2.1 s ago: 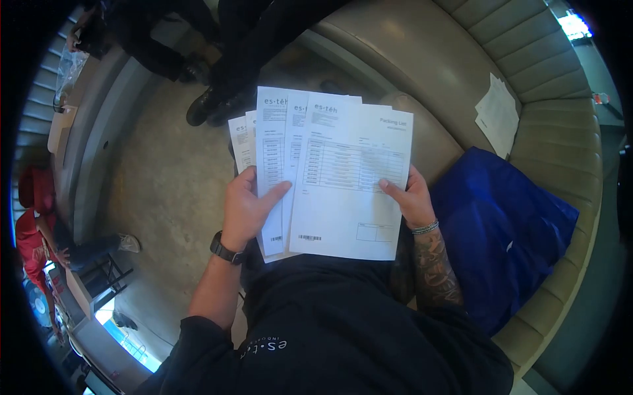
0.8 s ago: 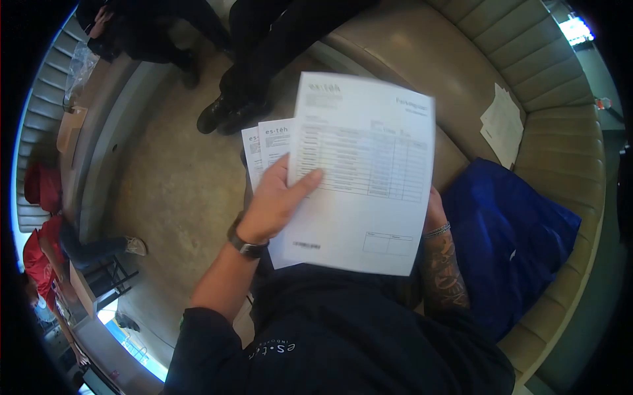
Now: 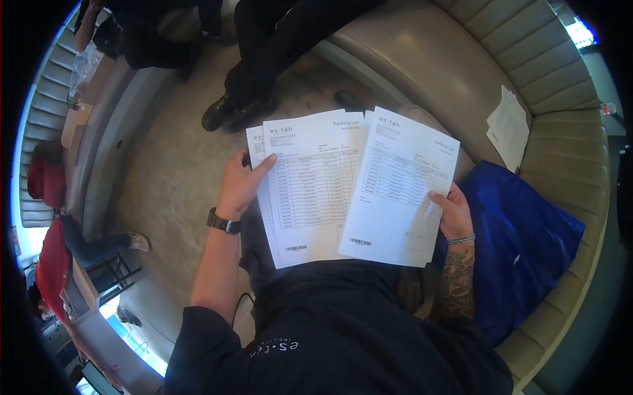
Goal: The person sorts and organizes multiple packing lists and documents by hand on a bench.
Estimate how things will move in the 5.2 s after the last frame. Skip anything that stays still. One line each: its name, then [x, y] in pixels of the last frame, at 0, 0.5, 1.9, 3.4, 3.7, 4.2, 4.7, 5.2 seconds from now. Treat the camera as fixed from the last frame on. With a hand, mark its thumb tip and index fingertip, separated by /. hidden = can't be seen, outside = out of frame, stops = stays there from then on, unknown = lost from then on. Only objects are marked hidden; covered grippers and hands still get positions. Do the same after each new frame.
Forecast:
stack of white packing lists: [396, 190] [396, 188] [368, 179] [327, 171] [303, 153] [422, 70] [447, 66] [442, 65]
left hand: [272, 159]/[261, 153] [201, 164]/[194, 147] [151, 146]/[177, 111] [271, 203]/[231, 155] [270, 165]/[268, 152] [311, 115]/[307, 97] [309, 125]/[305, 115] [309, 126]/[305, 117]
right hand: [432, 195]/[429, 179] [428, 190]/[426, 173] [412, 180]/[405, 160] [410, 192]/[414, 182] [384, 177]/[384, 166] [439, 105]/[439, 103] [473, 92]/[475, 98] [509, 131]/[520, 148]

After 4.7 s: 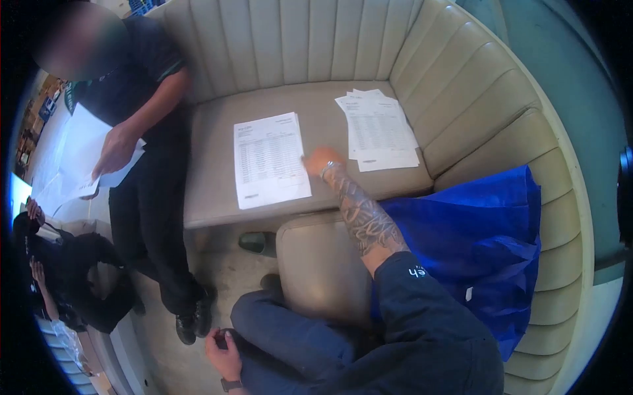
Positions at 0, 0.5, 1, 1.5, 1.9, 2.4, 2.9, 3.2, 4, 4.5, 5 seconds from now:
stack of white packing lists: [379, 130] [372, 129] [362, 143] [365, 117] [252, 181] outside [244, 385] [229, 386] [274, 371] [274, 364] [279, 367]
left hand: [226, 335]/[218, 331] [228, 333]/[220, 329] [230, 330]/[222, 327] [226, 331]/[217, 327] [217, 335]/[185, 306] outside outside outside outside/[261, 392] outside [239, 385]/[212, 381]
right hand: [307, 159]/[316, 156] [378, 128]/[402, 124] [374, 138]/[389, 130] [383, 118]/[383, 111] [319, 192]/[302, 162] outside/[236, 383] [269, 385]/[255, 379] [268, 377]/[250, 368] [295, 366]/[296, 356] [314, 331]/[312, 327] [313, 346]/[311, 340]

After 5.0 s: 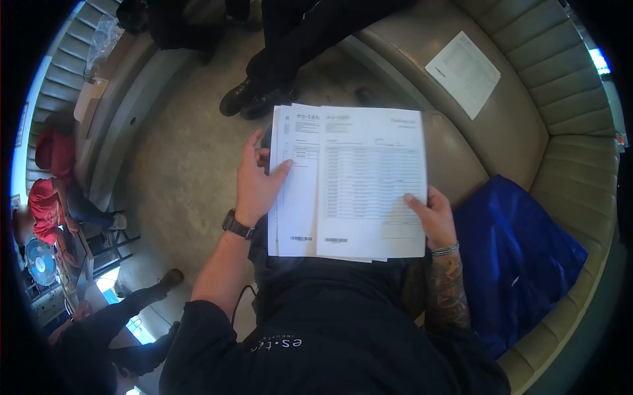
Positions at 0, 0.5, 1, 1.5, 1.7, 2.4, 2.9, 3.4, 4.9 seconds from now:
stack of white packing lists: [351, 184] [362, 178] [375, 167] [366, 170] [366, 169] [362, 161] [331, 180] [372, 172] [353, 180]
left hand: [287, 164]/[261, 135] [292, 163]/[267, 136] [323, 156]/[322, 141] [315, 165]/[316, 155] [305, 160]/[306, 148] [253, 159]/[260, 135] [291, 185]/[290, 164] [311, 185]/[313, 166] [292, 128]/[285, 126]
right hand: [409, 195]/[405, 191] [426, 189]/[418, 183] [425, 180]/[415, 175] [415, 178]/[409, 174] [417, 179]/[409, 175] [458, 177]/[448, 169] [484, 182]/[475, 172] [452, 193]/[442, 176] [449, 192]/[443, 178]

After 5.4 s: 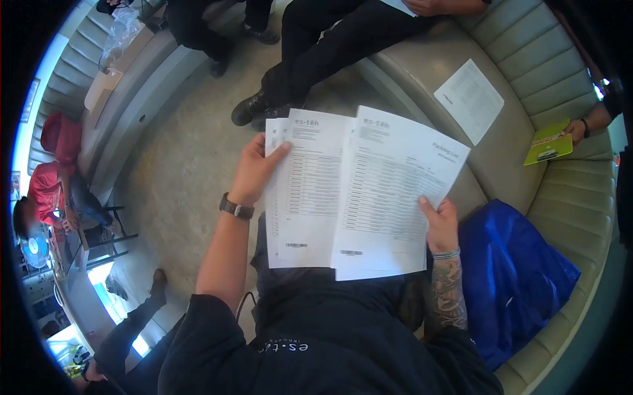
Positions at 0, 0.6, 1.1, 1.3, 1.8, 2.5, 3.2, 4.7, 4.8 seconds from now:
stack of white packing lists: [366, 193] [373, 188] [377, 194] [382, 192] [411, 193] [382, 192] [377, 194] [345, 131] [351, 183]
left hand: [292, 146]/[289, 139] [266, 146]/[267, 142] [224, 148]/[226, 143] [169, 150]/[172, 145] [180, 126]/[186, 110] [302, 110]/[313, 117] [173, 109]/[210, 76] [290, 186]/[278, 147] [298, 198]/[283, 153]
right hand: [423, 198]/[418, 188] [435, 187]/[431, 179] [417, 183]/[412, 177] [418, 182]/[414, 176] [420, 182]/[412, 179] [416, 191]/[412, 182] [419, 186]/[413, 173] [417, 183]/[425, 156] [410, 195]/[418, 173]

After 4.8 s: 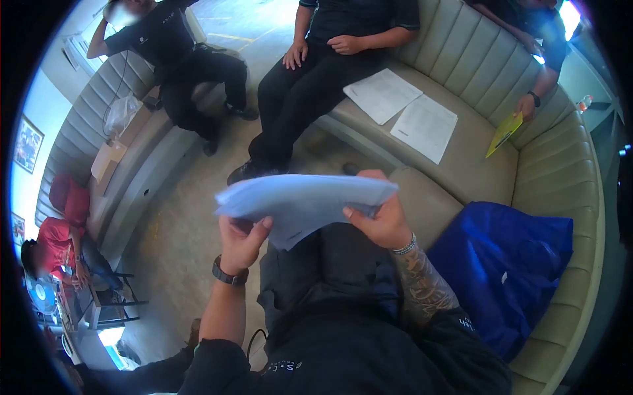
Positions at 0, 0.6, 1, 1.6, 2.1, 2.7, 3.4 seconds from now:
stack of white packing lists: [305, 202] [304, 207] [309, 214] [308, 183] [340, 168] [481, 150] hidden
left hand: [272, 219]/[258, 191] [264, 224]/[262, 211] [275, 223]/[275, 214] [280, 216]/[284, 205] [291, 208]/[296, 200] [287, 216]/[288, 212] [368, 229]/[375, 205]
right hand: [350, 202]/[351, 185] [357, 214]/[361, 203] [350, 217]/[355, 212] [351, 221]/[352, 203] [380, 213]/[375, 205] [480, 176]/[479, 174] [414, 134]/[417, 128]

